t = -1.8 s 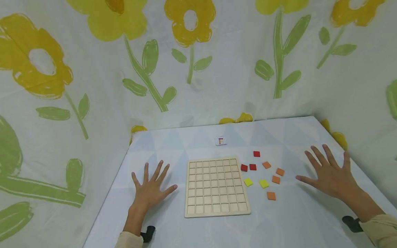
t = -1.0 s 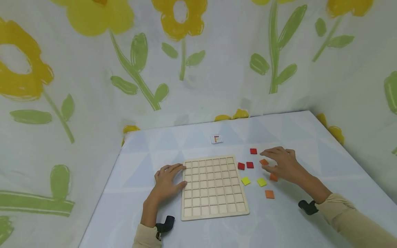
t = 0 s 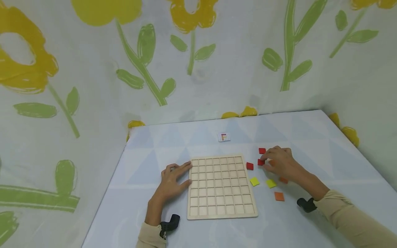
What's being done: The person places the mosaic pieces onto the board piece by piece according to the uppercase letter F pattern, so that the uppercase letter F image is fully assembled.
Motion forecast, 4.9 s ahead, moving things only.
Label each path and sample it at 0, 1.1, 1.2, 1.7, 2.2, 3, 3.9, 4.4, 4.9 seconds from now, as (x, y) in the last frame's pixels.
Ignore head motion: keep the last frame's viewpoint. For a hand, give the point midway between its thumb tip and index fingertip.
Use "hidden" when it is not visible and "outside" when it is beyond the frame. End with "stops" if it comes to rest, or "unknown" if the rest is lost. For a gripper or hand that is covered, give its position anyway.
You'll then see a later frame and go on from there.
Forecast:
red square tile: (261, 163) (238, 152) (235, 152) (226, 152) (216, 156) (209, 162) (208, 166) stops
right hand: (262, 165) (239, 155) (237, 155) (226, 155) (217, 158) (208, 165) (207, 168) (208, 169) (211, 167)

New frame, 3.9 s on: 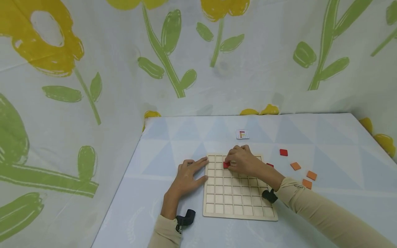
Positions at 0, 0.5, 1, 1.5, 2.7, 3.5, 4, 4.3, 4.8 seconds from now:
red square tile: (270, 165) (270, 165) (270, 165) (270, 165) (270, 165) (271, 167) (270, 164) (268, 162) (263, 161)
right hand: (227, 167) (227, 168) (231, 165) (244, 161) (271, 164) (272, 169) (272, 166) (269, 165) (264, 164)

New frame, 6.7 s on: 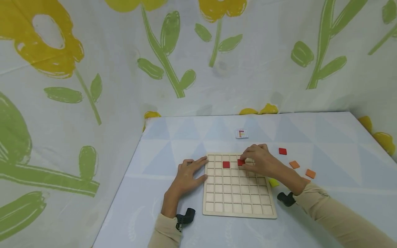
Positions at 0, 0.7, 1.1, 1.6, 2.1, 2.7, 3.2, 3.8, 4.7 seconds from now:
right hand: (240, 165) (235, 166) (234, 166) (233, 167) (235, 166) (253, 161) (268, 158) (279, 153) (281, 154)

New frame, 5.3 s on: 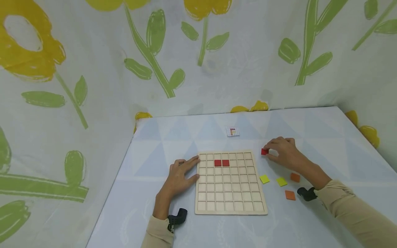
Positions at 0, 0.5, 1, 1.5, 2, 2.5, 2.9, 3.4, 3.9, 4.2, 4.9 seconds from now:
red square tile: (264, 152) (258, 154) (253, 155) (247, 156) (242, 157) (237, 160) (235, 161) stops
right hand: (265, 154) (259, 156) (254, 158) (247, 160) (242, 161) (236, 163) (234, 164) (233, 164) (232, 165) (232, 165) (247, 162)

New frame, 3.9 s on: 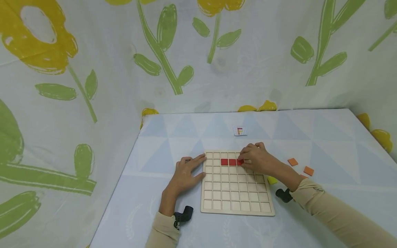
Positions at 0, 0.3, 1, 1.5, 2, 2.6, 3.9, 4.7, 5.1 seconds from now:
orange square tile: (293, 162) (293, 162) (293, 162) (293, 162) (293, 162) (294, 162) (281, 163) (265, 163) (261, 164)
right hand: (240, 165) (239, 165) (255, 163) (270, 162) (284, 164) (292, 165) (281, 166) (264, 166) (260, 166)

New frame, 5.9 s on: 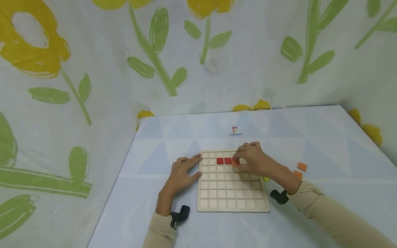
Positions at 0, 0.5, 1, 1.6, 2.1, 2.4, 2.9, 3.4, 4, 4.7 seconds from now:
orange square tile: (236, 163) (227, 165) (222, 167) stops
right hand: (235, 166) (225, 167) (220, 170) (219, 171) (219, 171) (225, 169) (246, 166) (268, 164) (290, 165) (302, 167)

